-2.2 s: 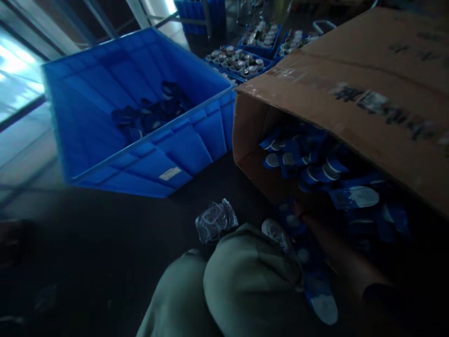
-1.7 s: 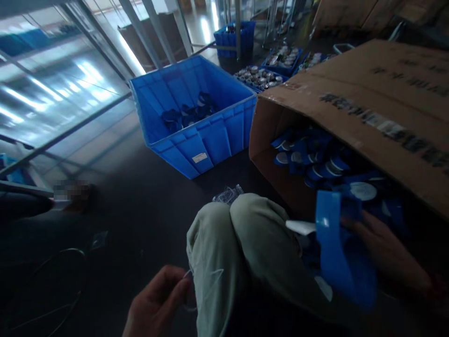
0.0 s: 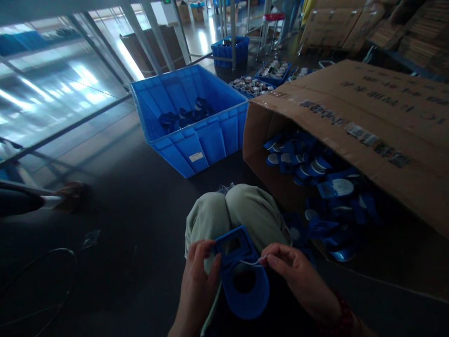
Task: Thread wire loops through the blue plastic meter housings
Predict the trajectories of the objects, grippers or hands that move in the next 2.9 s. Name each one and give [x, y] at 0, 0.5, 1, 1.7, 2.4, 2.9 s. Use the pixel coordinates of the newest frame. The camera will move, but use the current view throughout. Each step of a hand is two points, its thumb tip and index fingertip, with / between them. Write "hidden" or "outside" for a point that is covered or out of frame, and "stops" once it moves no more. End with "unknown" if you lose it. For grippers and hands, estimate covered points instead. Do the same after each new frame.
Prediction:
thin white wire loop: [249, 263] [252, 296] [246, 290] [227, 237] stops
right hand: [264, 256]/[262, 263] [258, 293]/[253, 289] [261, 279]/[260, 282] [242, 227]/[248, 236] [241, 228]/[245, 229] [244, 228]/[242, 228]

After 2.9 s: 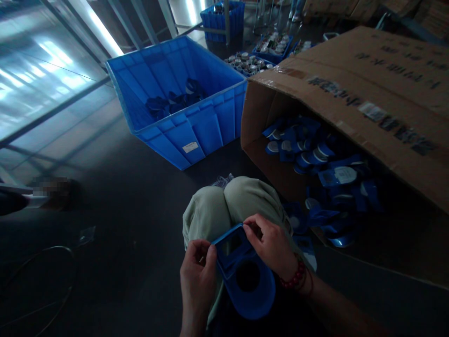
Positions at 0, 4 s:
blue plastic meter housing: [245, 271] [242, 249]
left hand: [215, 244]/[212, 249] [238, 243]/[226, 220]
right hand: [246, 226]/[244, 226] [256, 231]/[249, 214]

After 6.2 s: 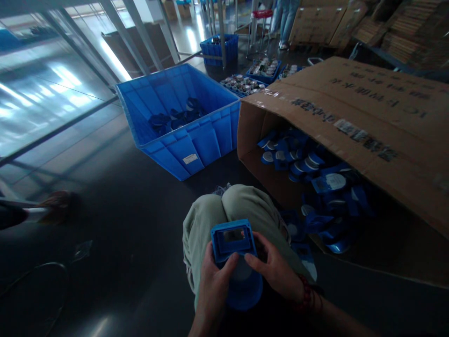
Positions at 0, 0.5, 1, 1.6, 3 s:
left hand: [235, 250]/[227, 239] [229, 253]/[223, 239] [233, 255]/[228, 242] [232, 260]/[229, 243] [234, 254]/[226, 245]

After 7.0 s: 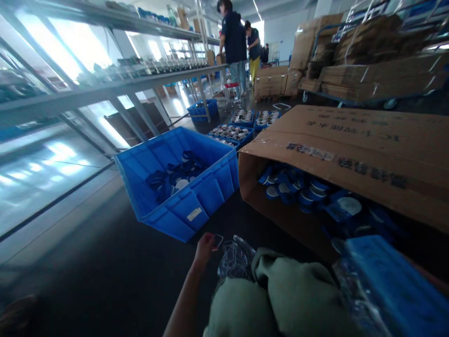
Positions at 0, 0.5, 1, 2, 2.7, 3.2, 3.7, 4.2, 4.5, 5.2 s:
thin white wire loop: [217, 242] [236, 280] outside outside outside outside outside outside [288, 332] [289, 332]
left hand: [219, 233]/[219, 237] [228, 283]/[223, 287] outside outside outside outside outside outside outside outside

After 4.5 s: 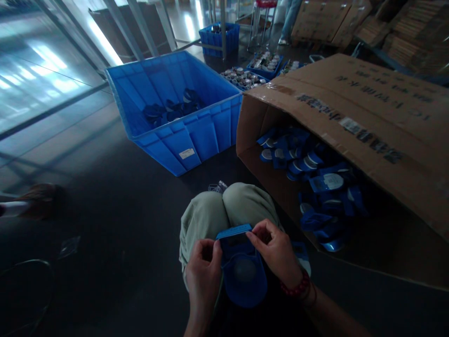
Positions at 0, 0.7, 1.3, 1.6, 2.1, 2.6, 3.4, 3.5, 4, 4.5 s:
blue plastic meter housing: [242, 266] [243, 268] [252, 283] [250, 287] [247, 292] [248, 294] [259, 315] [260, 315] [265, 324] [267, 323]
thin white wire loop: [234, 236] [235, 236] [245, 252] [247, 249] [247, 247] hidden hidden hidden hidden hidden
left hand: [220, 240]/[217, 247] [224, 239]/[221, 239] [230, 257]/[226, 257] [239, 250]/[230, 248] [249, 249]/[235, 246] [234, 247]/[235, 246] [232, 272]/[240, 265] [232, 275]/[239, 265] [236, 287]/[239, 272] [246, 304]/[235, 265]
right hand: [248, 232]/[253, 236] [248, 233]/[248, 232] [261, 251]/[262, 251] [258, 253]/[261, 251] [260, 253]/[258, 251] [256, 245]/[255, 247] [258, 259]/[253, 257] [258, 258]/[253, 258] [270, 277]/[264, 266] [284, 297]/[268, 252]

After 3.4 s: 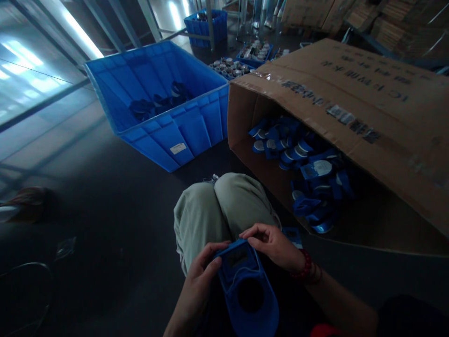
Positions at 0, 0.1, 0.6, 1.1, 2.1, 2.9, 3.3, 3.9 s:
blue plastic meter housing: [248, 287] [249, 288] [253, 295] stops
left hand: [222, 253]/[230, 247] [222, 256]/[230, 247] [226, 266]/[230, 254] [236, 280]/[227, 248] [251, 282]/[230, 252] [257, 287]/[230, 254] [258, 286]/[233, 256] [244, 289]/[234, 262]
right hand: [247, 239]/[242, 239] [247, 239]/[243, 240] [258, 254]/[252, 246] [270, 270]/[258, 234] [264, 292]/[259, 239] [259, 295]/[255, 249] [265, 294]/[257, 249] [267, 293]/[255, 246]

